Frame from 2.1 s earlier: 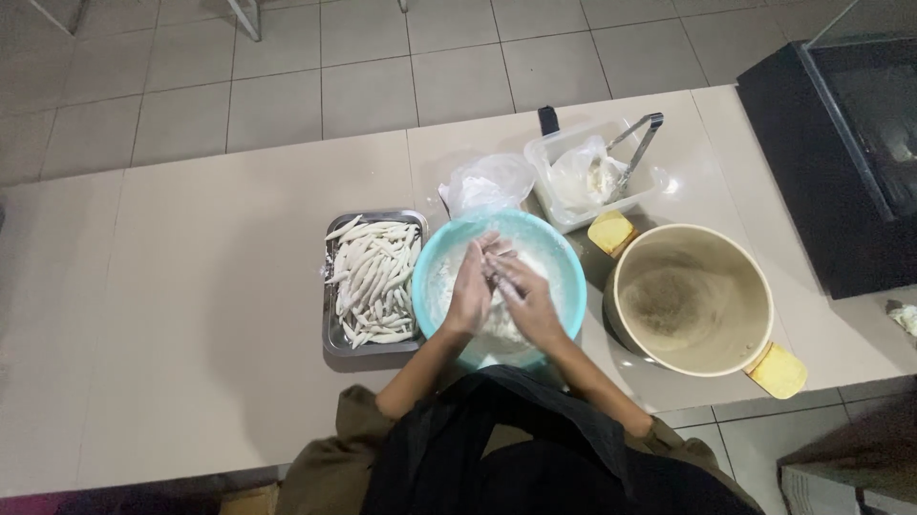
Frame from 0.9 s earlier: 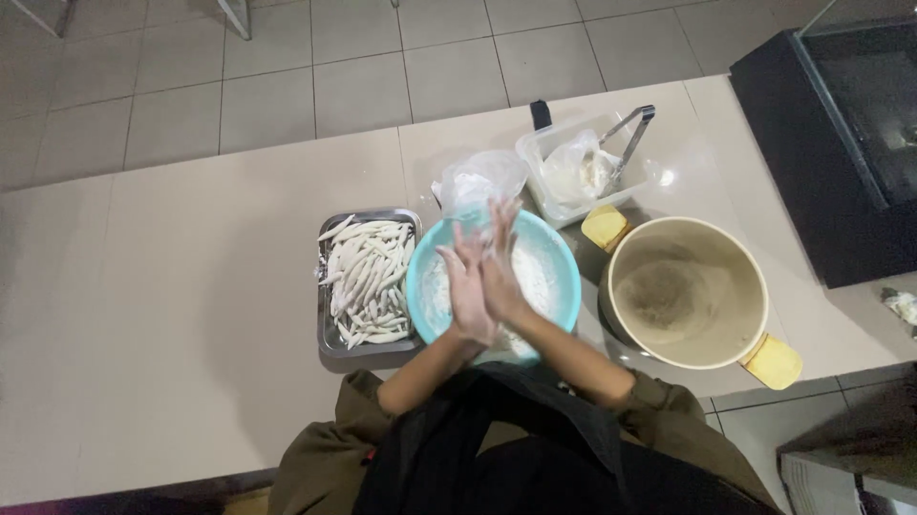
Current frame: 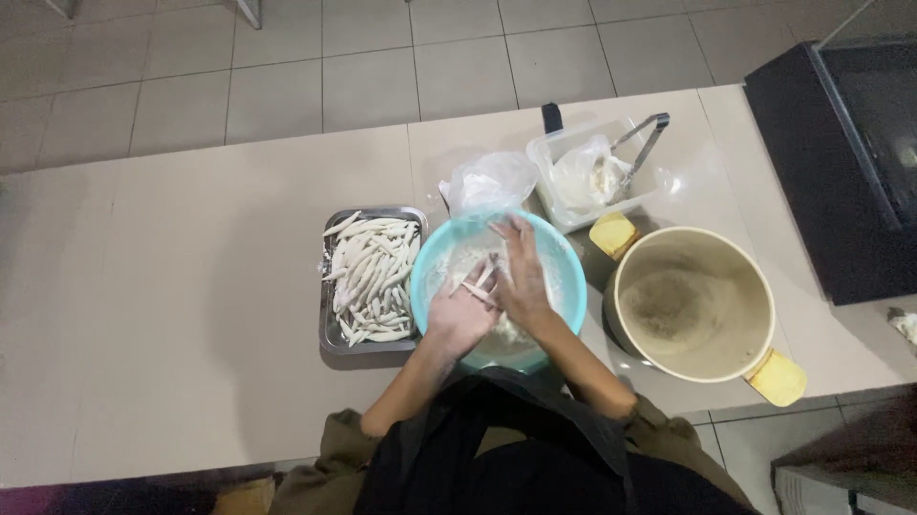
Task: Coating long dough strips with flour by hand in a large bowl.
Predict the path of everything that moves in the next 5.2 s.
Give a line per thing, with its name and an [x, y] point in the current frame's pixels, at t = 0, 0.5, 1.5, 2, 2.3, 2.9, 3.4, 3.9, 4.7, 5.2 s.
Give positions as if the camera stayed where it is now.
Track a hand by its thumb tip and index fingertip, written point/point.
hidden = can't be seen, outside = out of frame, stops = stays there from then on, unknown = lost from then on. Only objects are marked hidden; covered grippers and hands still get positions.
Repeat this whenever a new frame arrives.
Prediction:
white dough strip: hidden hidden [481, 284] [484, 285] [482, 289] [491, 264] hidden hidden [489, 278] hidden
left hand: [447, 269]/[481, 264] [368, 282]/[364, 247] [472, 289]/[482, 265] [478, 281]/[485, 272] [490, 294]/[487, 282] [480, 258]/[484, 242] [468, 245]/[504, 224] [444, 245]/[477, 217] [465, 246]/[518, 246] [374, 251]/[372, 218]
right hand: [487, 259]/[488, 224] [476, 311]/[464, 277] [487, 300]/[480, 283] [499, 294]/[490, 283] [494, 298]/[494, 292] [502, 277]/[494, 260] [505, 246]/[509, 212] [491, 243]/[507, 204] [500, 231]/[524, 187] [495, 319]/[482, 288]

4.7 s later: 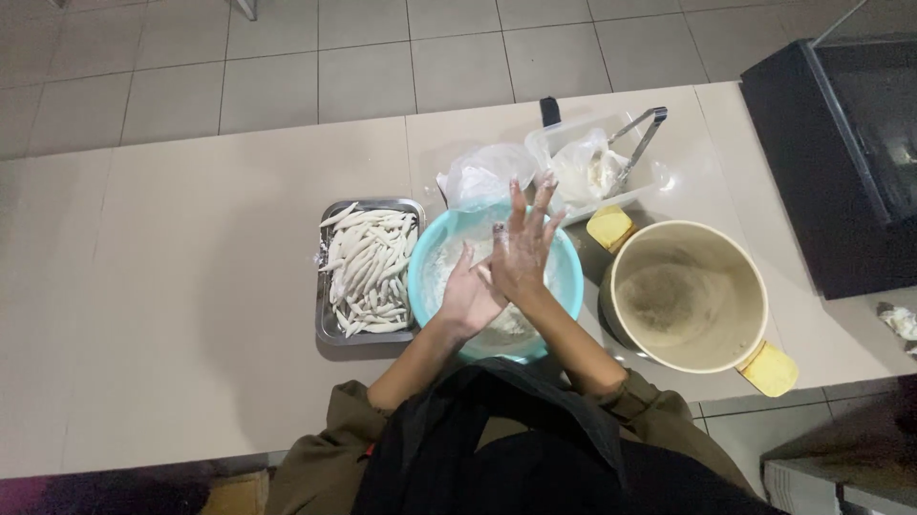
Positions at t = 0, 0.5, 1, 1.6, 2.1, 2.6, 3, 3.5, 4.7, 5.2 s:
left hand: [461, 239]/[514, 240] [370, 243]/[368, 210] [417, 242]/[414, 221] [475, 284]/[480, 263] [485, 276]/[496, 271] [485, 272]/[495, 269] [488, 276]/[496, 272] [497, 285]/[494, 279] [452, 242]/[476, 223] [452, 243]/[484, 223]
right hand: [497, 225]/[520, 181] [490, 313]/[478, 283] [478, 310]/[469, 295] [495, 316]/[489, 306] [500, 281]/[497, 271] [500, 289]/[498, 274] [503, 289]/[497, 274] [508, 281]/[503, 279] [505, 222]/[530, 191] [484, 252]/[508, 210]

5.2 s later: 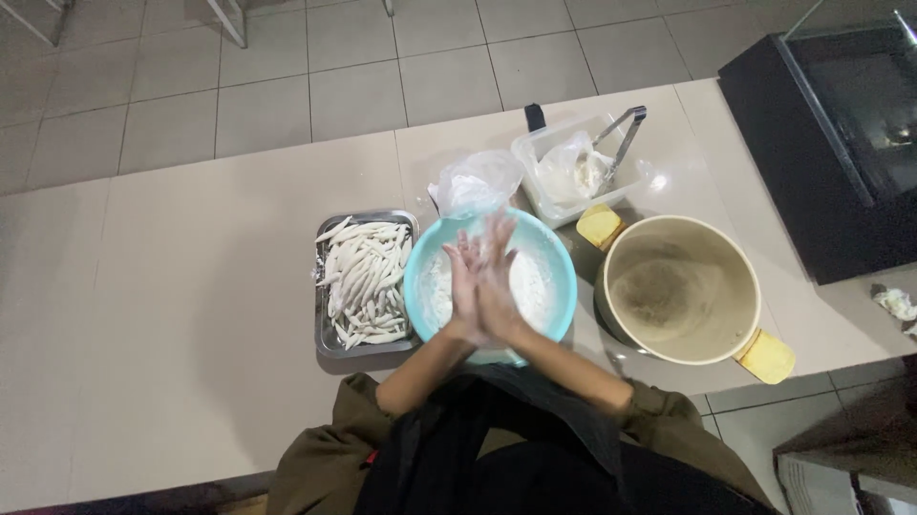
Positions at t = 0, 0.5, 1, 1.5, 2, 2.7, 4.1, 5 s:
white dough strip: hidden hidden hidden hidden hidden [484, 287] [487, 285] [490, 265]
left hand: [444, 249]/[474, 228] [442, 261]/[473, 252] [367, 260]/[368, 227] [407, 258]/[405, 236] [464, 309]/[477, 283] [470, 297]/[479, 273] [480, 297]/[482, 280] [479, 259]/[482, 243]
right hand: [475, 256]/[496, 214] [487, 246]/[497, 209] [473, 323]/[467, 301] [483, 320]/[473, 306] [484, 326]/[482, 319] [490, 293]/[491, 272] [494, 286]/[490, 283] [506, 274]/[497, 261]

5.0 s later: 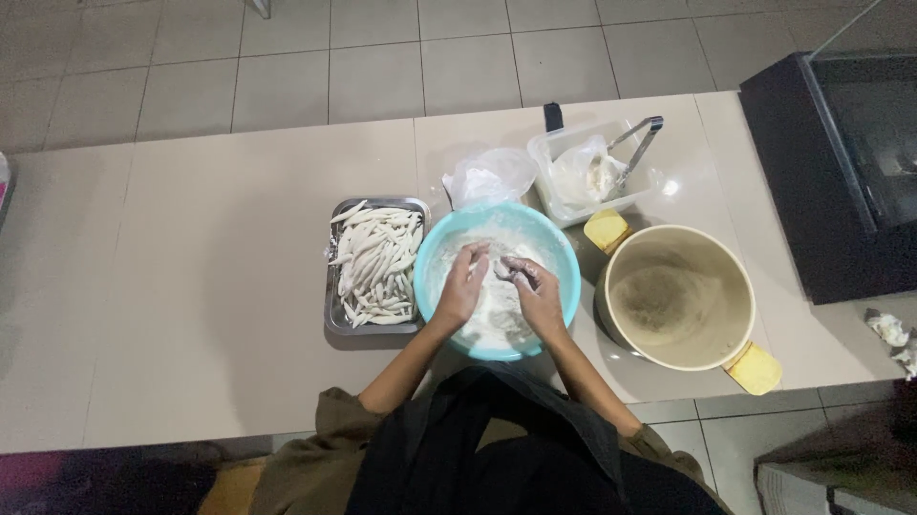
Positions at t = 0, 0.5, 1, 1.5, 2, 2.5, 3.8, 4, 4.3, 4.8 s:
white dough strip: hidden hidden hidden hidden hidden hidden [483, 274] [479, 274] [477, 278] [488, 252]
left hand: [485, 260]/[489, 244] [490, 247]/[500, 234] [450, 248]/[481, 225] [458, 241]/[491, 220] [461, 242]/[518, 244] [393, 239]/[398, 206] [477, 265]/[489, 261] [483, 275]/[486, 269] [487, 280]/[484, 277] [475, 252]/[482, 244]
right hand: [510, 276]/[503, 262] [506, 260]/[507, 241] [491, 228]/[516, 192] [480, 236]/[507, 197] [496, 216]/[509, 178] [461, 298]/[455, 271] [487, 277]/[487, 267] [488, 278]/[487, 275] [490, 285]/[490, 282] [502, 269]/[503, 244]

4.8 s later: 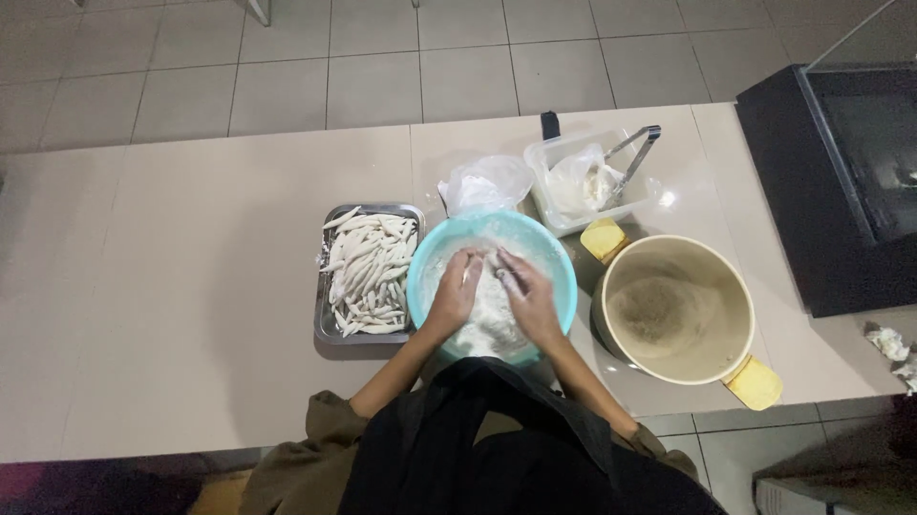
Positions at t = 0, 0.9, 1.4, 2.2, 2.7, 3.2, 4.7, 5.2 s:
white dough strip: hidden hidden hidden hidden hidden hidden [474, 293] [481, 262]
left hand: [476, 263]/[483, 255] [461, 251]/[487, 236] [461, 251]/[494, 232] [457, 250]/[503, 231] [430, 254]/[443, 250] [385, 258]/[386, 235] [476, 291]/[476, 288] [468, 250]/[484, 246]
right hand: [502, 280]/[504, 255] [501, 247]/[530, 215] [508, 238]/[530, 199] [471, 278]/[494, 231] [482, 267]/[480, 235] [453, 326]/[446, 306] [486, 299]/[485, 294] [492, 300]/[483, 264]

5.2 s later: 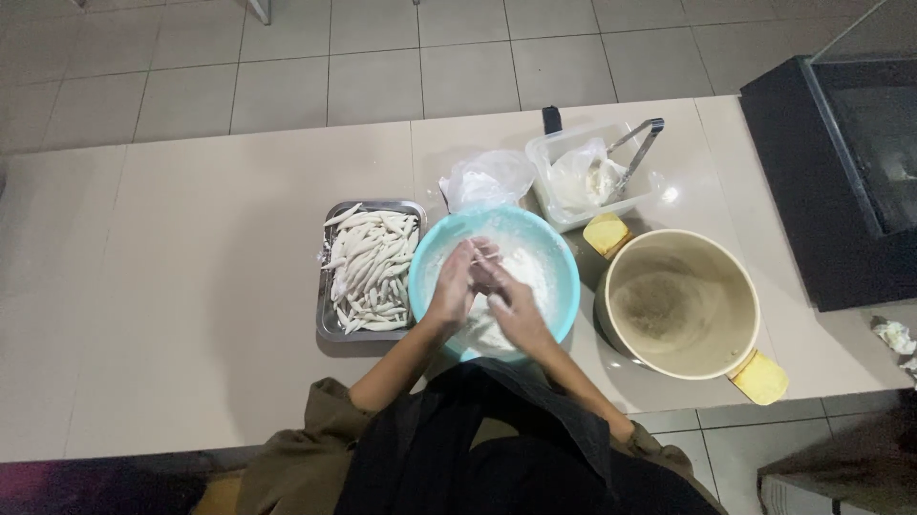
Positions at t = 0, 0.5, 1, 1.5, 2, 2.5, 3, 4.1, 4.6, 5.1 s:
white dough strip: [480, 259] hidden hidden hidden [431, 244] hidden hidden hidden hidden hidden
white dough strip: hidden hidden hidden hidden hidden hidden hidden [466, 275] [507, 269] hidden
left hand: [467, 247]/[484, 242] [460, 240]/[484, 235] [438, 240]/[464, 216] [449, 250]/[488, 234] [436, 241]/[439, 228] [386, 255]/[380, 231] [468, 288]/[467, 268] [472, 283]/[469, 271] [487, 253]/[506, 242] [457, 254]/[487, 231]
right hand: [492, 297]/[482, 261] [497, 276]/[498, 235] [494, 280]/[482, 237] [485, 272]/[490, 223] [472, 286]/[466, 255] [450, 332]/[447, 316] [477, 305]/[472, 295] [507, 281]/[503, 268] [511, 256]/[509, 234] [515, 243]/[529, 210]

